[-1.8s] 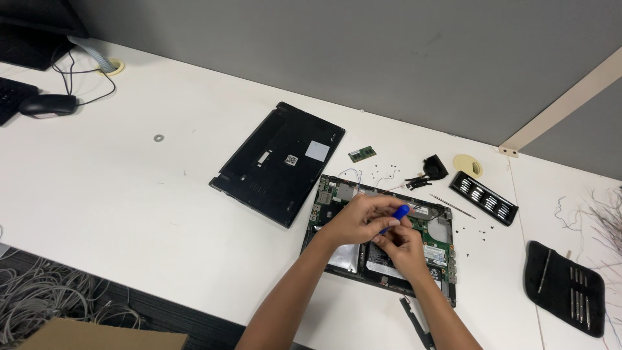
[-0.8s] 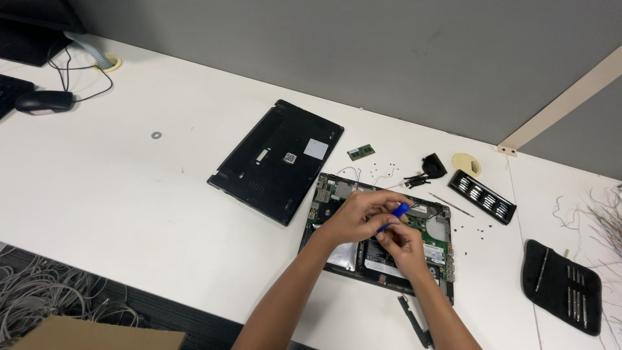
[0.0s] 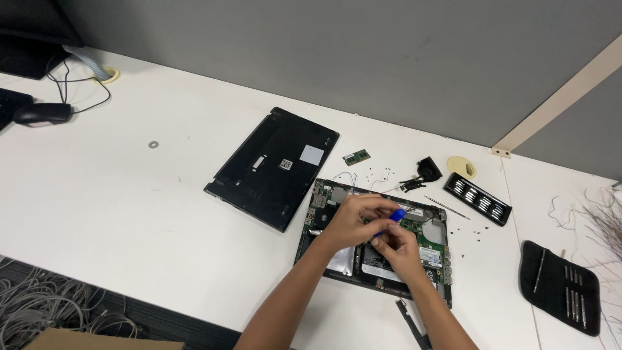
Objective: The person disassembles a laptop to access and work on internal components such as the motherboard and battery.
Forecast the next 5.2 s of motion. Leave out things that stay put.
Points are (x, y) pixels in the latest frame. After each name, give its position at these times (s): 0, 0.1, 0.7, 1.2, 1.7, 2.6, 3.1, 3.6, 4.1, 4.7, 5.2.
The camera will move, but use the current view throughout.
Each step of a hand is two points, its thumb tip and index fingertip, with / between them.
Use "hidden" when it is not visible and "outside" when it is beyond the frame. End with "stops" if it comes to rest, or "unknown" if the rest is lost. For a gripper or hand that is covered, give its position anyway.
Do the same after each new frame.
blue-handled screwdriver: (389, 224) (386, 221) (382, 222) (380, 222) (382, 224) (387, 217) (378, 228) (382, 222) (400, 215) (391, 230) (381, 234)
left hand: (390, 222)/(400, 207) (390, 217)/(398, 204) (390, 217)/(401, 204) (387, 217)/(400, 204) (385, 220)/(397, 208) (393, 221)/(403, 210) (383, 213)/(397, 215) (378, 208)/(389, 191) (377, 202)/(382, 195) stops
right hand: (373, 239)/(374, 236) (374, 237)/(374, 236) (373, 237)/(373, 233) (372, 237)/(371, 232) (370, 239)/(373, 235) (369, 241)/(372, 238) (367, 244)/(366, 237) (372, 236)/(368, 227) (387, 224)/(386, 220) (374, 248)/(376, 238) (366, 252)/(369, 242)

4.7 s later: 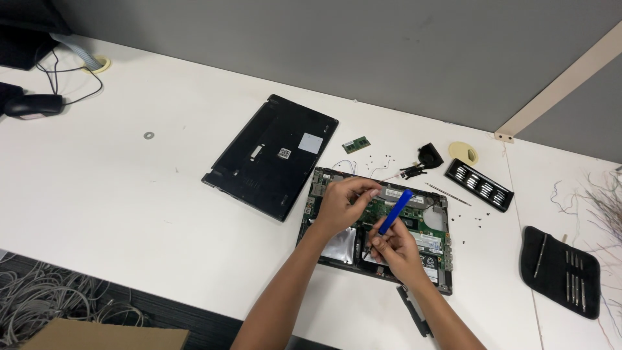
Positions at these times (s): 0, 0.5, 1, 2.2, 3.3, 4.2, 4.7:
blue-handled screwdriver: (390, 220) (380, 224) (380, 224) (381, 225) (382, 239) stops
left hand: (374, 191)/(380, 187) (376, 193)/(383, 189) (376, 192)/(381, 189) (374, 192)/(380, 188) (386, 206)/(391, 205) (386, 208)/(391, 208) (387, 233)/(393, 225)
right hand: (374, 238)/(375, 228) (365, 242)/(368, 232) (365, 242)/(367, 232) (365, 242)/(368, 234) (362, 253)/(366, 248) (362, 252)/(363, 251) (358, 256)/(371, 256)

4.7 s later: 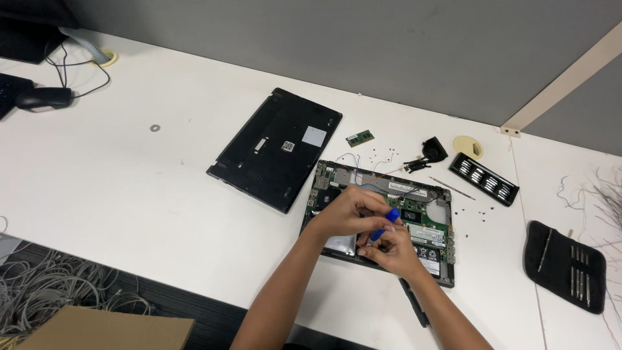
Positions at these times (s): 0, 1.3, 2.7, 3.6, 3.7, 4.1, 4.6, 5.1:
left hand: (389, 226)/(395, 219) (390, 227)/(398, 209) (395, 222)/(400, 208) (390, 216)/(398, 209) stops
right hand: (360, 250)/(373, 249) (363, 251)/(366, 233) (366, 246)/(367, 230) (366, 245)/(366, 235) (366, 247)/(368, 232) (369, 240)/(369, 231) stops

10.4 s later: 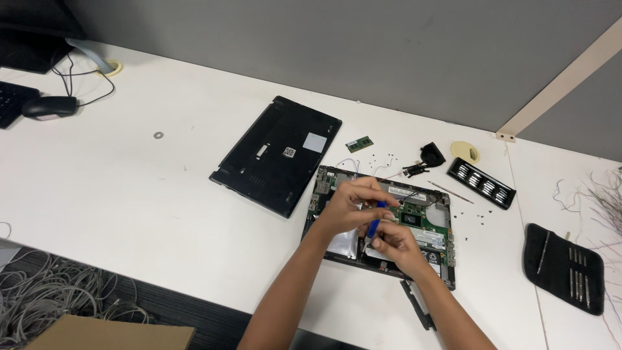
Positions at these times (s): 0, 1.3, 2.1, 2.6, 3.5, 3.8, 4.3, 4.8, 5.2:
blue-handled screwdriver: (374, 225) (375, 228) (376, 228) (411, 206) (389, 210) (389, 207) (399, 200) (401, 204) (410, 202)
left hand: (388, 216)/(394, 203) (388, 221)/(398, 209) (385, 217)/(396, 210) (371, 184)/(379, 174) (374, 189)/(381, 184) (391, 207)/(394, 183) (391, 203)/(401, 179) (359, 204)/(391, 189) (356, 204)/(388, 191)
right hand: (372, 243)/(364, 233) (368, 243)/(367, 237) (365, 247)/(368, 237) (396, 210)/(395, 206) (375, 219)/(377, 214) (376, 222)/(378, 218) (382, 215)/(385, 198) (386, 213)/(387, 210) (402, 205)/(397, 203)

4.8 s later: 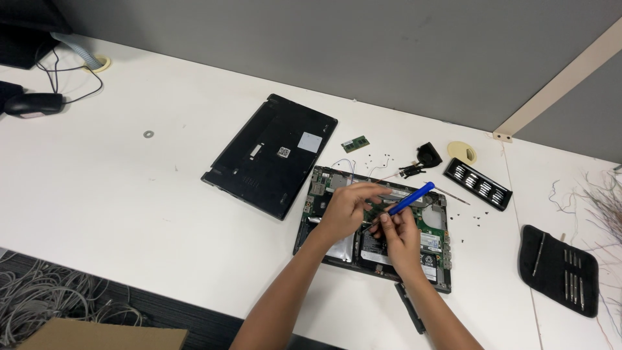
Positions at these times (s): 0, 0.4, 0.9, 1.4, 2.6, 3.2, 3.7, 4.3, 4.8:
blue-handled screwdriver: (399, 206) (409, 204) (424, 205) (542, 225) (525, 215) (507, 211) (503, 210) (515, 215) (434, 214)
left hand: (357, 206)/(389, 191) (354, 207)/(387, 193) (353, 193)/(370, 182) (342, 242)/(332, 239) (341, 251)/(335, 244) (341, 249)/(336, 242) (342, 249)/(337, 242) (340, 250)/(337, 244) (339, 253)/(343, 243)
right hand: (384, 215)/(385, 212) (400, 207)/(395, 205) (408, 208)/(410, 204) (512, 218)/(519, 215) (507, 210)/(500, 216) (491, 211)/(485, 218) (487, 211)/(482, 218) (500, 212)/(491, 218) (419, 217)/(414, 218)

